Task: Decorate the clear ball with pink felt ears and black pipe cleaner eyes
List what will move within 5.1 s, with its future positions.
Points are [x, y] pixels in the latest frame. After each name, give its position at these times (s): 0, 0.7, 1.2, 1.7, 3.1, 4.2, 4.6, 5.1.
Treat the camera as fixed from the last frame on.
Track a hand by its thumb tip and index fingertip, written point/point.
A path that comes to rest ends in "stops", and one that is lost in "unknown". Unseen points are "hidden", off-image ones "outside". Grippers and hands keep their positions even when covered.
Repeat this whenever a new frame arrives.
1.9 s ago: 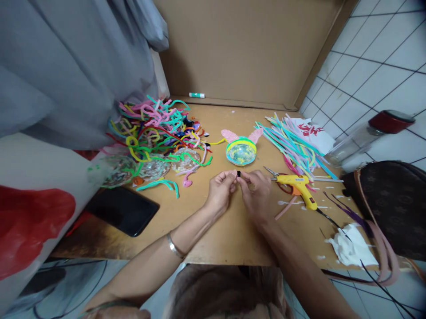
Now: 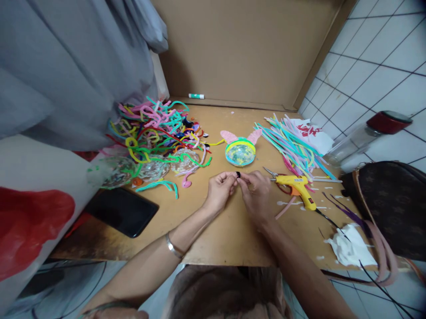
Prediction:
right hand: [240, 178]/[237, 176] [241, 178]/[239, 177] [242, 177]/[239, 177] [242, 175]/[241, 176] [243, 172]/[243, 184] [249, 169]/[245, 180] [247, 174]/[242, 175] [247, 176]/[242, 179]

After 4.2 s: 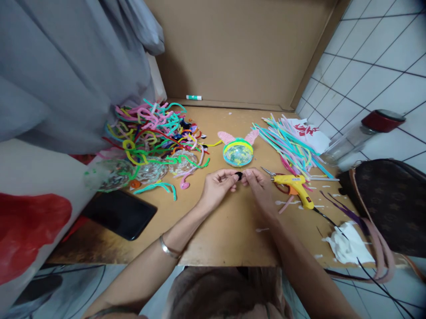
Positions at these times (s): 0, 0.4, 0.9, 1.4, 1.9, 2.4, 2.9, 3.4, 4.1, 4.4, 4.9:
right hand: [246, 170]/[243, 180] [244, 174]/[240, 176] [245, 176]/[239, 179] [244, 176]/[239, 177] [244, 176]/[238, 181] [243, 175]/[240, 178] [240, 179]/[233, 175] [242, 176]/[237, 176] [243, 176]/[240, 180] [242, 178]/[242, 183] [242, 175]/[243, 180]

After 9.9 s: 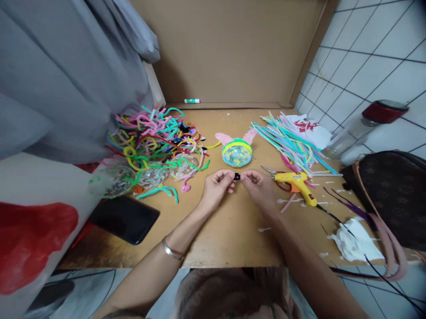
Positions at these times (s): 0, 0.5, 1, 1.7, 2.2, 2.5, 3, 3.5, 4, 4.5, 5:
left hand: [237, 174]/[235, 177] [237, 174]/[235, 179] [238, 179]/[235, 183] [241, 177]/[237, 182] [237, 174]/[233, 183] [238, 175]/[235, 183] [236, 172]/[235, 177] [237, 174]/[235, 181] [240, 176]/[237, 183] stops

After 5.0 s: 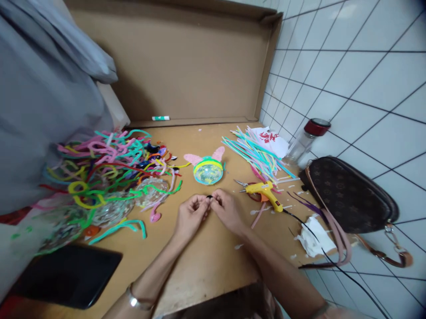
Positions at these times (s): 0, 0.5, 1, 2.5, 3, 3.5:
left hand: [210, 200]/[208, 205] [209, 201]/[205, 206] [212, 196]/[211, 205] [162, 147]/[158, 143] [152, 135]/[149, 134] unknown
right hand: [213, 200]/[215, 204] [209, 201]/[211, 205] [210, 195]/[215, 206] [211, 199]/[206, 198] [211, 201]/[205, 203] [208, 204]/[203, 211]

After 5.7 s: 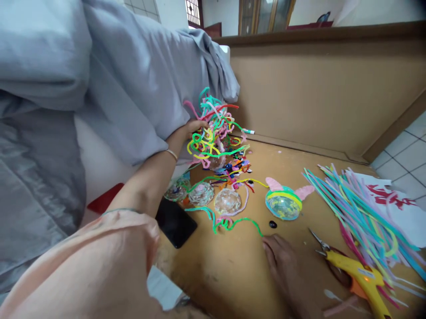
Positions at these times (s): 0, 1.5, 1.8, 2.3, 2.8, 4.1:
tangled bunch of colorful pipe cleaners: [214, 131] [227, 155] [226, 152] [224, 156] [222, 160] [222, 160]
left hand: [207, 127]/[207, 130] [216, 164]/[215, 156] [210, 150]/[213, 146] [201, 167]/[207, 160] [225, 137]/[231, 135] [239, 166]/[242, 165]
right hand: [266, 242]/[259, 245] [263, 244]/[257, 246] [263, 244]/[257, 247] [264, 245]/[258, 249] [263, 245]/[258, 249] [316, 215]/[314, 202]

